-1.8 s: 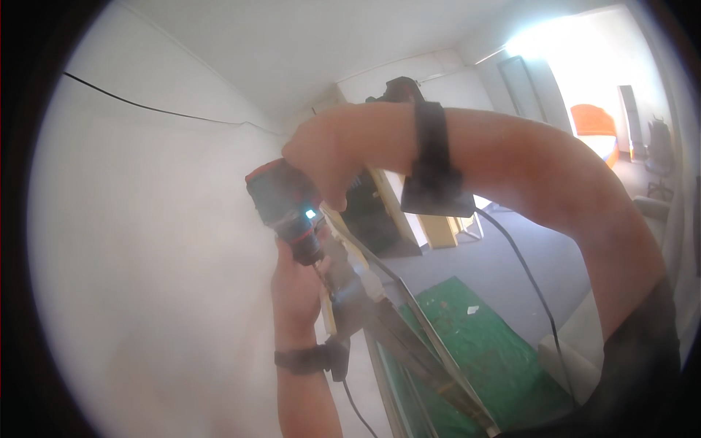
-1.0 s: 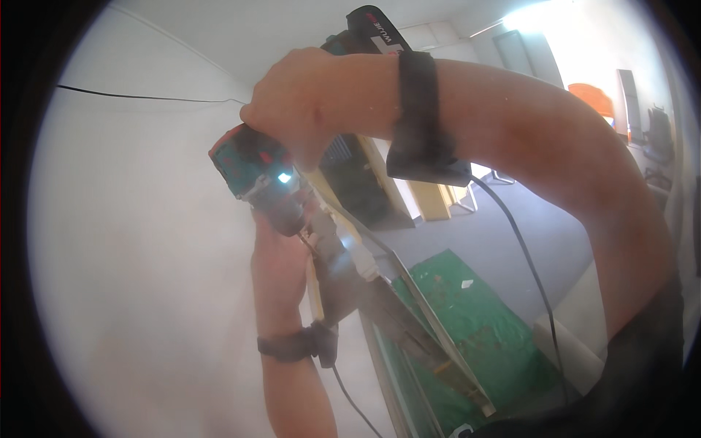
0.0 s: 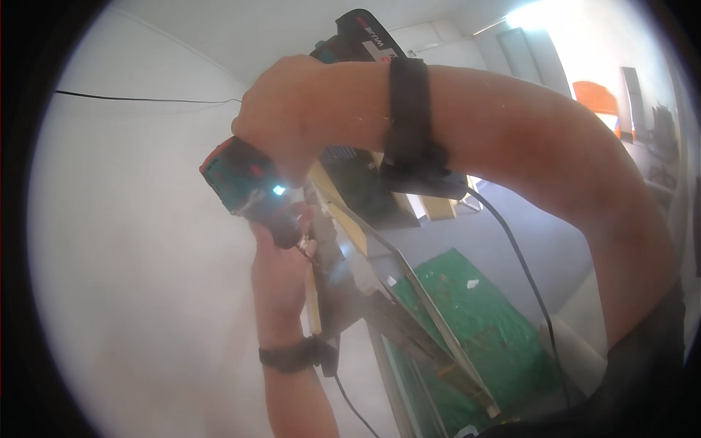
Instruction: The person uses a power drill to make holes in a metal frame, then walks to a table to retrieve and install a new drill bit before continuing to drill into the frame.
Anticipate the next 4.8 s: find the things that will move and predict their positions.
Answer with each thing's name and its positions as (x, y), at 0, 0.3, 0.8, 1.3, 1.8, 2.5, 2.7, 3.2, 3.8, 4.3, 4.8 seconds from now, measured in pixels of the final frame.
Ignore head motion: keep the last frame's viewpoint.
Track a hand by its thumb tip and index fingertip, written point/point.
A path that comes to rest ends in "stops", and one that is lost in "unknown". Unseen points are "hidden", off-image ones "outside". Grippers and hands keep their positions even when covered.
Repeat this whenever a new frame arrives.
teal and red cordless drill: (257, 177) (255, 180) (258, 180) (256, 181) (249, 191) (242, 193) (247, 194) (246, 194) (260, 166) (245, 157) (248, 165)
large metal frame: (380, 302) (380, 302) (379, 302) (378, 303) (375, 300) (372, 301) (368, 302) (360, 305) (360, 303) (360, 301) (349, 299)
right hand: (301, 164)/(289, 146) (299, 167)/(283, 147) (298, 167)/(287, 149) (299, 169)/(287, 152) (287, 170)/(281, 154) (280, 171)/(273, 157) (288, 173)/(278, 160) (291, 182)/(277, 163) (300, 159)/(293, 141) (282, 147)/(272, 125) (286, 151)/(273, 128)

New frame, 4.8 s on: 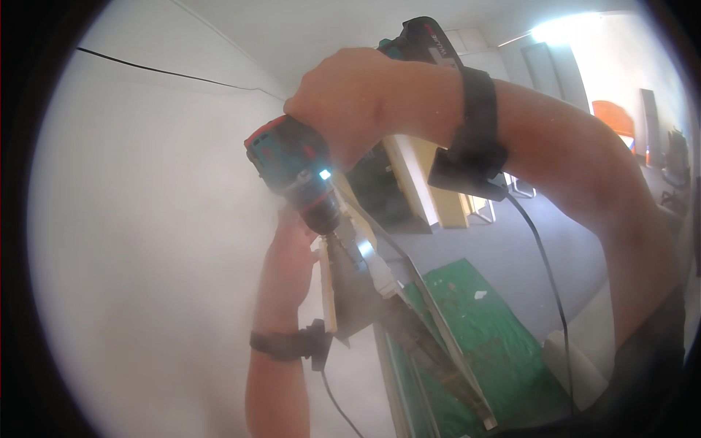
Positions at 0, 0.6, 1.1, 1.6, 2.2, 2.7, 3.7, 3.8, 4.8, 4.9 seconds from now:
teal and red cordless drill: (298, 160) (316, 153) (307, 159) (308, 162) (308, 165) (305, 164) (291, 169) (293, 169) (304, 162) (303, 162)
large metal frame: (392, 309) (407, 299) (414, 298) (419, 298) (419, 304) (416, 303) (410, 300) (411, 300) (409, 305) (409, 306)
left hand: (270, 205)/(306, 184) (334, 198)/(332, 167) (297, 201)/(326, 172) (300, 208)/(329, 174) (283, 205)/(327, 178) (279, 203)/(322, 173) (267, 210)/(318, 181) (268, 210)/(318, 180) (277, 199)/(325, 183) (277, 199)/(325, 183)
right hand: (343, 151)/(329, 124) (362, 149)/(350, 124) (353, 155)/(341, 132) unknown

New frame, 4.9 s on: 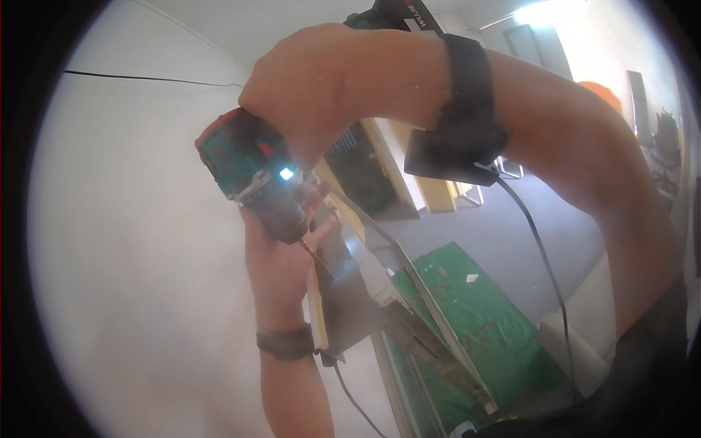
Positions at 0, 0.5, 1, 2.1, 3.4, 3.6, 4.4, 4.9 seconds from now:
teal and red cordless drill: (254, 159) (248, 162) (253, 157) (246, 161) (240, 168) (240, 173) (205, 99) (254, 120)
large metal frame: (391, 314) (396, 321) (400, 322) (402, 324) (404, 330) (400, 330) (386, 312) (405, 335)
left hand: (231, 205)/(285, 181) (227, 209)/(282, 182) (230, 204)/(287, 180) (225, 211)/(282, 182) (222, 218)/(278, 187) (229, 223)/(276, 187) (206, 216)/(285, 167) (233, 220)/(299, 173)
right hand: (310, 144)/(297, 124) (308, 140)/(295, 121) (312, 141)/(302, 117) (308, 141)/(293, 121) (297, 148)/(287, 125) (298, 147)/(286, 131) (292, 94)/(277, 67) (343, 105)/(331, 79)

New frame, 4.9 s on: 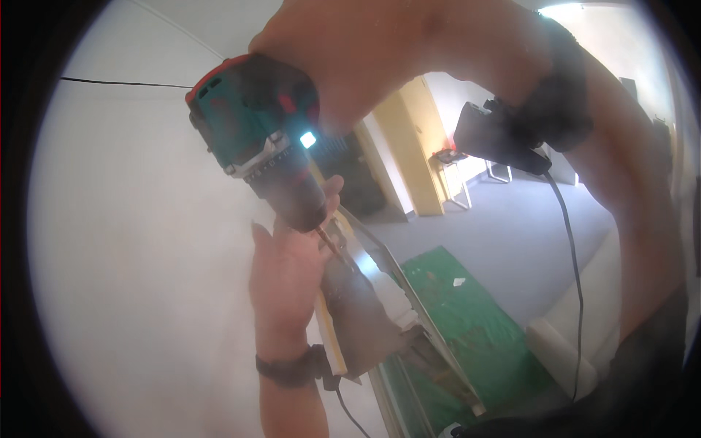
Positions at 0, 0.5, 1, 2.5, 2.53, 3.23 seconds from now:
teal and red cordless drill: (261, 123) (290, 134) (307, 140) (304, 150) (303, 151) (296, 139)
large metal frame: (400, 333) (424, 335) (419, 321) (415, 308) (414, 308) (419, 313)
left hand: (233, 220)/(298, 174) (324, 222)/(322, 170) (327, 214)/(332, 177) (299, 198)/(320, 172) (303, 200)/(321, 173) (286, 190)/(312, 167)
right hand: (348, 112)/(336, 85) (371, 124)/(344, 92) (378, 138)/(360, 111) (372, 138)/(359, 120) (373, 136)/(359, 118) (368, 127)/(356, 110)

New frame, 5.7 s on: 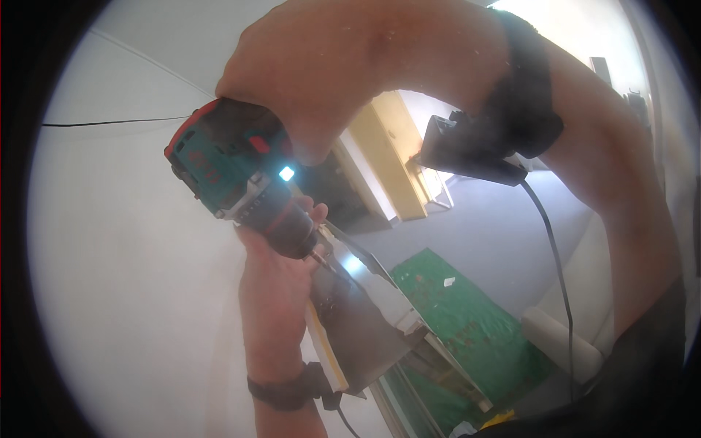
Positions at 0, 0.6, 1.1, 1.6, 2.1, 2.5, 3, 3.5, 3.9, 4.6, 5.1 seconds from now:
teal and red cordless drill: hidden (217, 184) (220, 198) (240, 172) (235, 178) (216, 176) (232, 138) (274, 135) (278, 156) (301, 173) (277, 166)
large metal frame: (405, 341) (373, 329) (369, 329) (434, 366) (439, 372) (428, 369) (434, 366) (441, 362) (435, 354) (447, 363) (439, 360)
left hand: (231, 225)/(265, 189) (217, 227)/(248, 198) (222, 238)/(249, 202) (236, 283)/(279, 205) (257, 302)/(292, 208) (233, 288)/(278, 208) (224, 243)/(282, 183) (262, 240)/(305, 181) (265, 235)/(304, 190) (280, 267)/(314, 202) (265, 257)/(303, 196)

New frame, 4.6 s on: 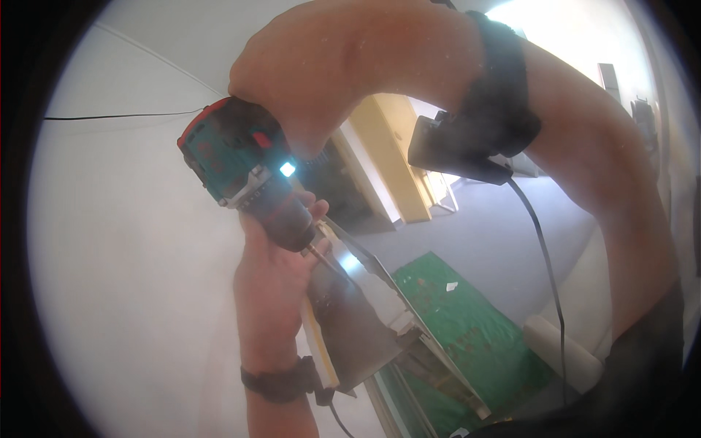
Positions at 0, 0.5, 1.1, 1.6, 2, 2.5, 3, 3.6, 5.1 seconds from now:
teal and red cordless drill: (241, 158) (232, 154) (239, 154) (175, 104) (523, 145) (527, 339) (529, 356) (509, 351) (468, 202)
large metal frame: (403, 341) (396, 336) (383, 328) (369, 321) (357, 346) (336, 383) (411, 424) stops
left hand: (235, 214)/(276, 181) (228, 208)/(269, 178) (235, 200)/(268, 174) (182, 202)/(242, 162) (258, 275)/(279, 243) (169, 386)/(204, 366) outside (513, 339)/(511, 323) (448, 193)/(447, 192)
right hand: (321, 142)/(311, 113) (311, 137)/(301, 111) (298, 130)/(282, 113) (256, 77)/(246, 54) (529, 173)/(519, 134) (516, 349)/(514, 327) (518, 353)/(521, 357) (505, 358)/(503, 370) (464, 204)/(467, 206)

